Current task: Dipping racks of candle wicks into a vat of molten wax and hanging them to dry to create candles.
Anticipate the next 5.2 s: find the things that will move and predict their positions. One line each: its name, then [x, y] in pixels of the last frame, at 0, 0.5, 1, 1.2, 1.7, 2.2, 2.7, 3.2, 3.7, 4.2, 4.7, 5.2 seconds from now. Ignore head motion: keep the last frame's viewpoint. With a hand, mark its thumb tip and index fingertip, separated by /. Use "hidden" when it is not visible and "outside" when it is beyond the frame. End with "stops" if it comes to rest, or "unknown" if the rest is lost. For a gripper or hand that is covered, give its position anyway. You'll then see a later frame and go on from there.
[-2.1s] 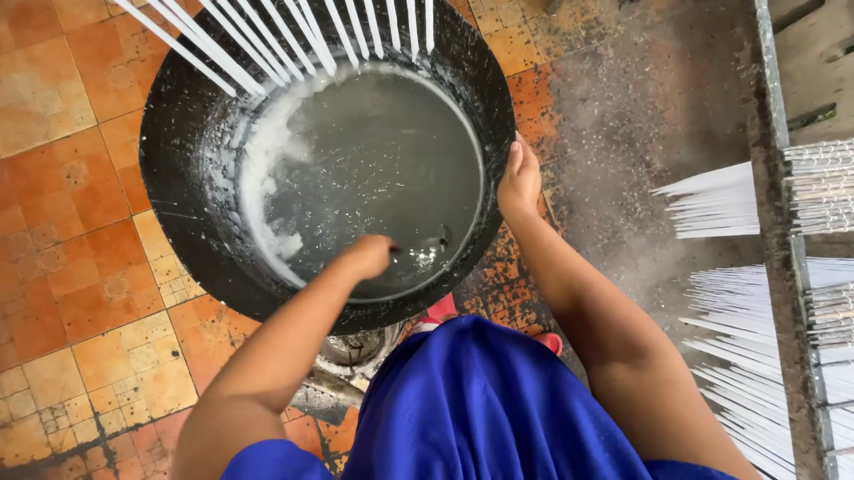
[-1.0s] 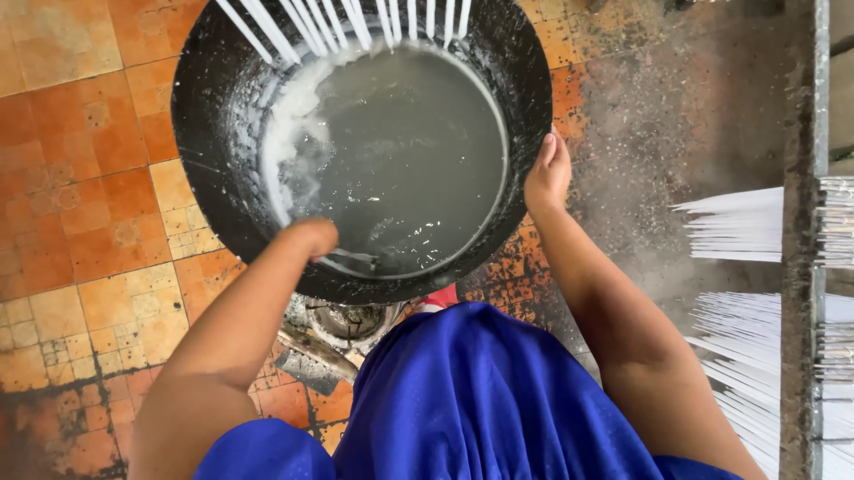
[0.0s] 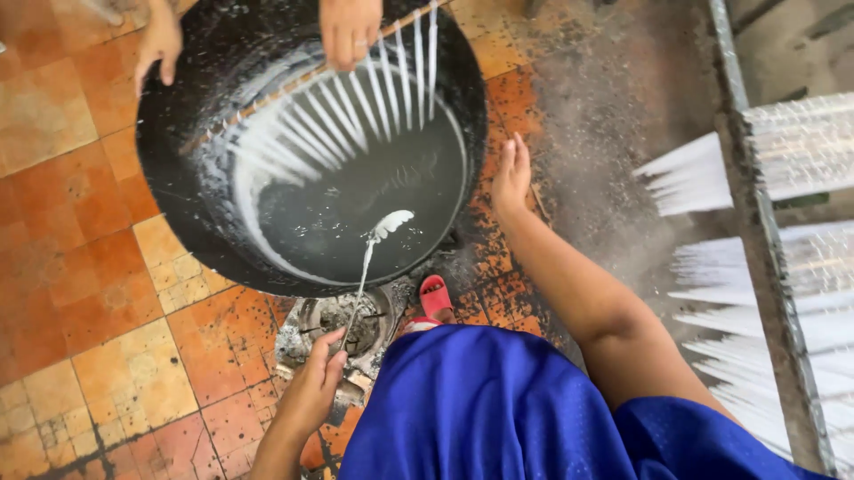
wax-coated pasta spoon: [366, 271] [438, 269] outside outside outside outside outside outside outside outside outside outside
left hand: [340, 352]/[344, 332] [410, 360]/[417, 341] [708, 451]/[701, 462] [685, 336]/[683, 328] [728, 288]/[708, 284] [701, 285]/[687, 282] [708, 305]/[696, 305] [703, 311]/[698, 320] [523, 354]/[516, 351] [568, 303]/[556, 319] [802, 212]/[788, 217] [798, 226]/[788, 218]
right hand: [510, 144]/[516, 133] [583, 382]/[575, 360] outside outside outside outside outside outside outside outside outside outside

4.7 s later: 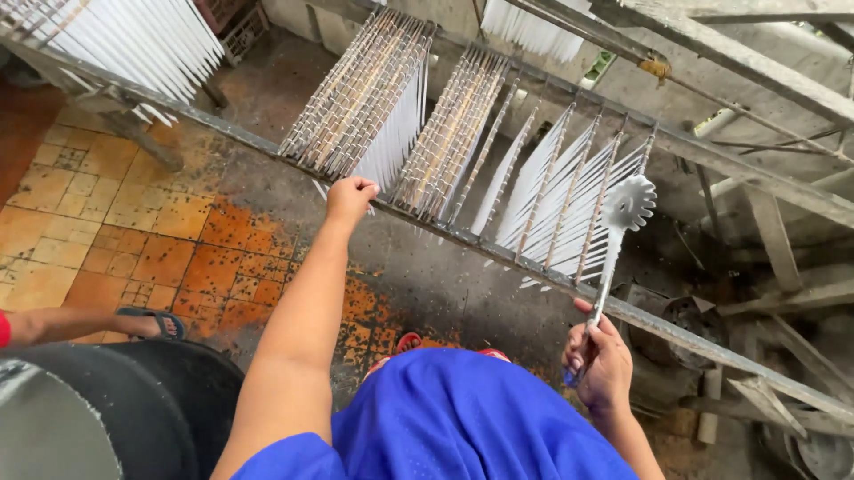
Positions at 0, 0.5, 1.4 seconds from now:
wax-coated pasta spoon: [608, 271] [629, 228] [657, 177]
wooden rod with thin wicks: [382, 107] [394, 97] [424, 97]
left hand: [374, 186]/[376, 195] [399, 183]/[394, 180] [388, 169]/[383, 171]
right hand: [588, 327]/[577, 302] [612, 283]/[600, 260] [646, 230]/[636, 207]

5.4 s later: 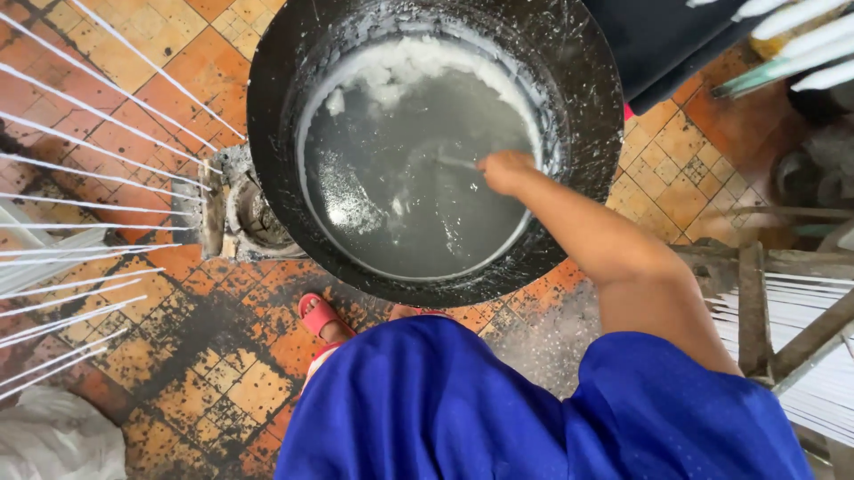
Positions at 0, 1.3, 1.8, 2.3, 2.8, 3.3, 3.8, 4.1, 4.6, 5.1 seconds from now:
wax-coated pasta spoon: [460, 163] [431, 164] [423, 239] [374, 195] [435, 279] [434, 292] [431, 269] [429, 254] [433, 240] [429, 243]
wooden rod with thin wicks: hidden hidden hidden outside [457, 122] [441, 155] [430, 140] [424, 135] [426, 116] [421, 120]
right hand: [488, 172]/[485, 172] [471, 179]/[456, 174] [449, 244]/[446, 242] [398, 227]/[385, 212] [457, 343]/[446, 314] [455, 350]/[445, 352] [442, 340]/[441, 313] [435, 334]/[437, 298] [430, 318]/[438, 290] [427, 315]/[434, 287]

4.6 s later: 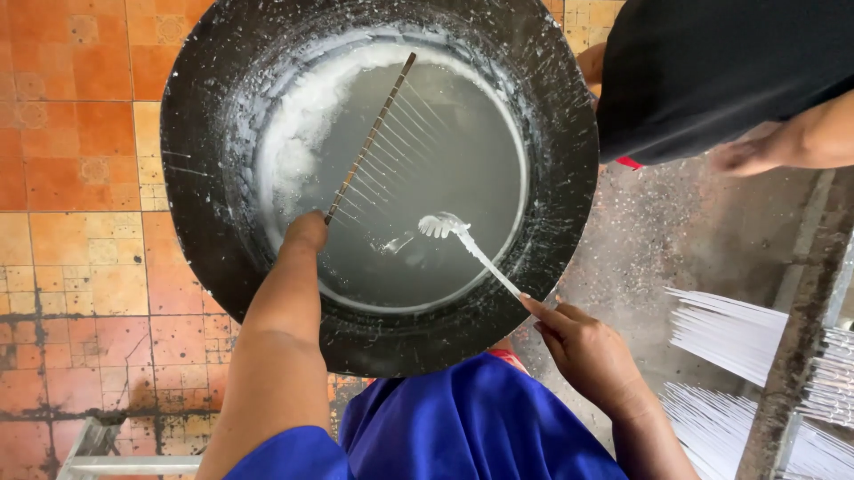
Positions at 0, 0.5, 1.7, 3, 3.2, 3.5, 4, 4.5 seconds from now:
wax-coated pasta spoon: [483, 259] [481, 262] [544, 260] [574, 233] [555, 216] [547, 193] [541, 189] [535, 188]
wooden rod with thin wicks: [371, 136] [370, 142] [330, 94] [400, 167] [395, 161] [387, 156] [378, 153] [378, 155]
left hand: [315, 231]/[321, 232] [319, 233]/[322, 230] [239, 252]/[241, 240] [348, 268]/[345, 261] [340, 260]/[347, 257] [337, 255]/[344, 251] [341, 248]/[341, 247] [340, 247]/[342, 248]
right hand: [541, 329]/[525, 297] [535, 327]/[519, 296] [625, 329]/[593, 294] [636, 310]/[614, 280] [610, 298]/[595, 263] [597, 277]/[585, 243] [586, 274]/[578, 241] [582, 276]/[573, 244]

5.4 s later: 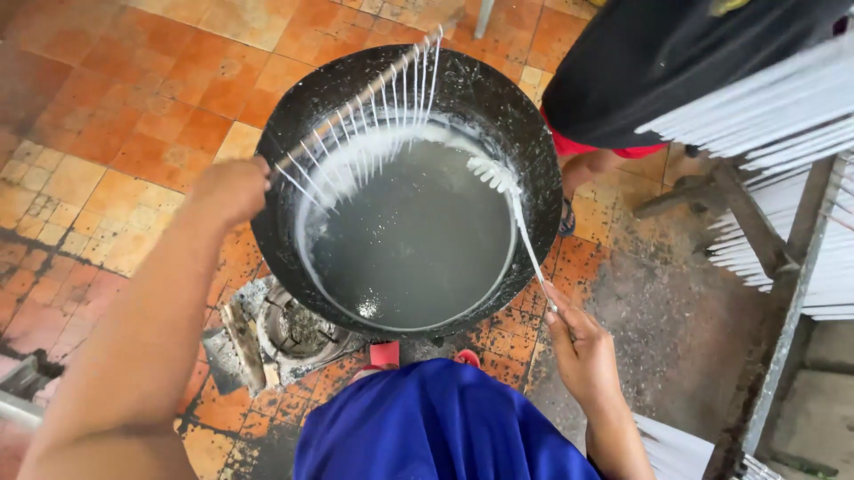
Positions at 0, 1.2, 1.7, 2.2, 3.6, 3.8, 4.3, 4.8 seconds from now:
wax-coated pasta spoon: [522, 229] [535, 244] [508, 232] [507, 222] [756, 209] [803, 211] [780, 182] [754, 190]
wooden rod with thin wicks: [356, 103] [417, 209] [407, 195] [399, 194] [405, 152] [400, 147] [386, 167] [345, 169]
left hand: [252, 194]/[261, 190] [336, 268]/[336, 265] [335, 259]/[342, 261] [332, 257]/[339, 257] [206, 212]/[239, 197] [162, 194]/[192, 186] [104, 150]/[141, 131] [46, 120]/[84, 104]
right hand: [552, 318]/[547, 288] [559, 320]/[555, 292] [525, 305]/[525, 279] [516, 293]/[519, 267] [689, 261]/[674, 254] [718, 246]/[702, 237] [715, 194]/[656, 215] [715, 193]/[658, 246]

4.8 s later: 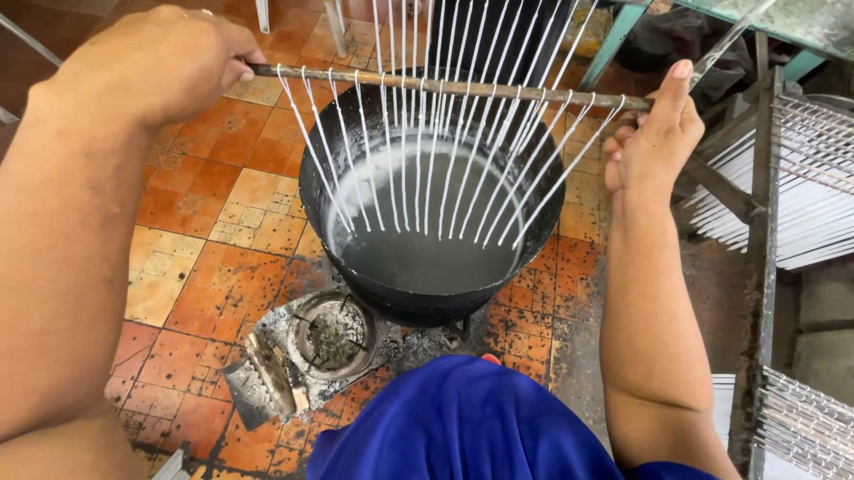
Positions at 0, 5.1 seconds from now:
wax-coated pasta spoon: [714, 56] [436, 274]
right hand: [691, 63]/[661, 118] [459, 269]/[453, 270]

